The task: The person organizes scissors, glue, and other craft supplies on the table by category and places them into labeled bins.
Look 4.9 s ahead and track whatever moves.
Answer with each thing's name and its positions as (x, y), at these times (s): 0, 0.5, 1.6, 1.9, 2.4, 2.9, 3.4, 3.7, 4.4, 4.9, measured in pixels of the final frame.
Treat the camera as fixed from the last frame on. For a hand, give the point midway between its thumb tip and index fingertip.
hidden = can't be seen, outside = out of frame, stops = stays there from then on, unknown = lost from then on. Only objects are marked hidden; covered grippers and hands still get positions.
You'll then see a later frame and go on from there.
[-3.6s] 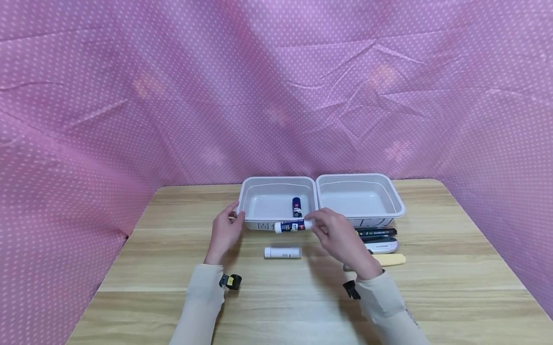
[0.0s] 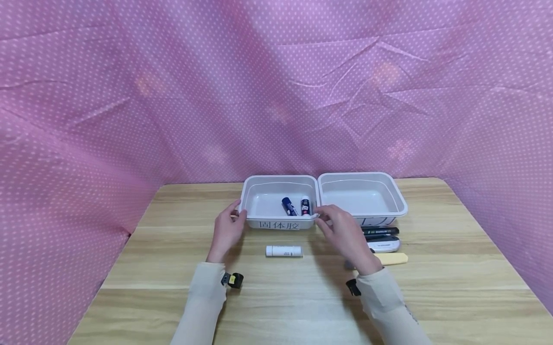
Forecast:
white glue stick: (283, 251) (283, 251) (283, 251) (283, 251) (283, 251) (284, 254) (283, 257) (284, 257) (288, 248) (292, 237)
right hand: (311, 215) (303, 222) (291, 239) (290, 244) (292, 253) (292, 256) (290, 257) (291, 256) (295, 246) (298, 236)

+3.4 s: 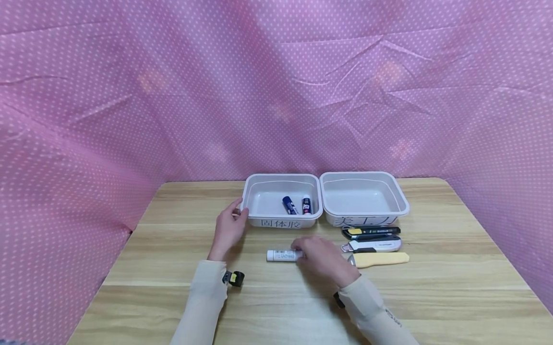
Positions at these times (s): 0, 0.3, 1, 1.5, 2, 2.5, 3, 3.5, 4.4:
white glue stick: (285, 256) (286, 256) (290, 246) (295, 235) (297, 231) (298, 223) (299, 212) (296, 200) (292, 205)
right hand: (292, 255) (293, 254) (297, 245) (300, 235) (303, 231) (305, 224) (306, 214) (303, 202) (297, 203)

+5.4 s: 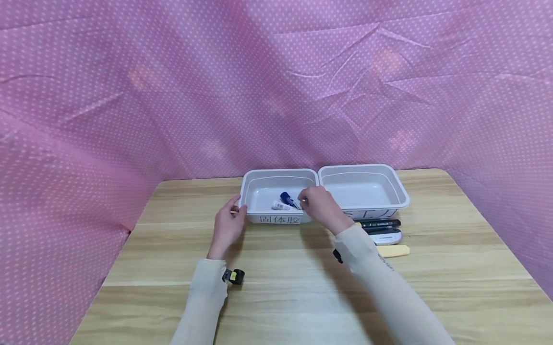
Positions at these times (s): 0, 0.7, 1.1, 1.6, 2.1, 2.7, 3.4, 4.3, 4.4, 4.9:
right hand: (295, 201) (300, 205) (309, 206) (328, 212) (359, 215) (374, 240) (379, 246) (377, 246) (377, 247) (379, 253)

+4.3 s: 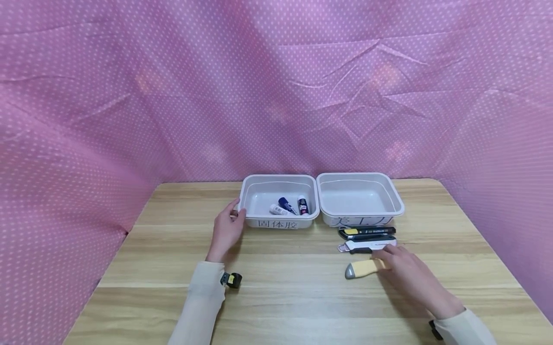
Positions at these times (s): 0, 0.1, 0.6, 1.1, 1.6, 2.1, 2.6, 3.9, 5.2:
yellow utility knife: (374, 265) (375, 266) (376, 271) (374, 276) (375, 266) (374, 249) (376, 236) (361, 200) (355, 204)
right hand: (370, 264) (370, 266) (372, 272) (371, 277) (375, 267) (376, 251) (377, 238) (364, 202) (357, 207)

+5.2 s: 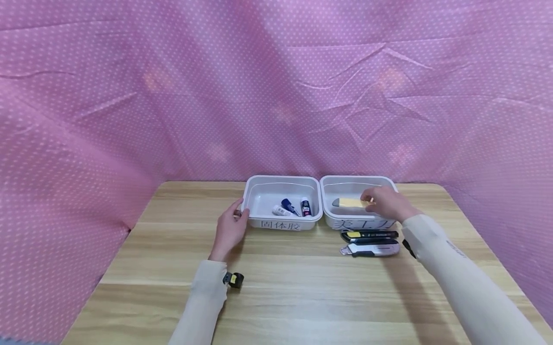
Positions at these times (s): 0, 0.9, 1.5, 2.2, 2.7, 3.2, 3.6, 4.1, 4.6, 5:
right hand: (359, 206) (359, 206) (360, 204) (367, 203) (366, 207) (368, 218) (369, 230) (368, 239) (370, 244) (370, 246)

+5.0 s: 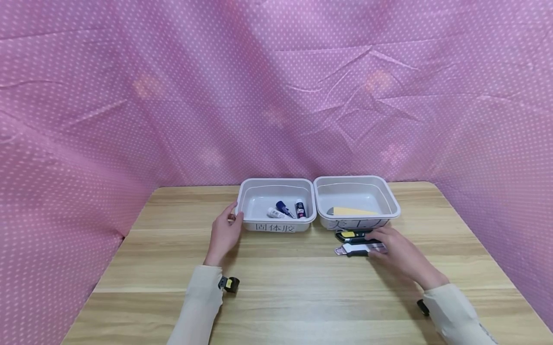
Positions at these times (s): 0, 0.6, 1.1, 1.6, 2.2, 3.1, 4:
pale pink and black utility knife: (364, 249) (363, 250) (363, 250) (364, 251) (363, 250) (365, 242) (364, 233)

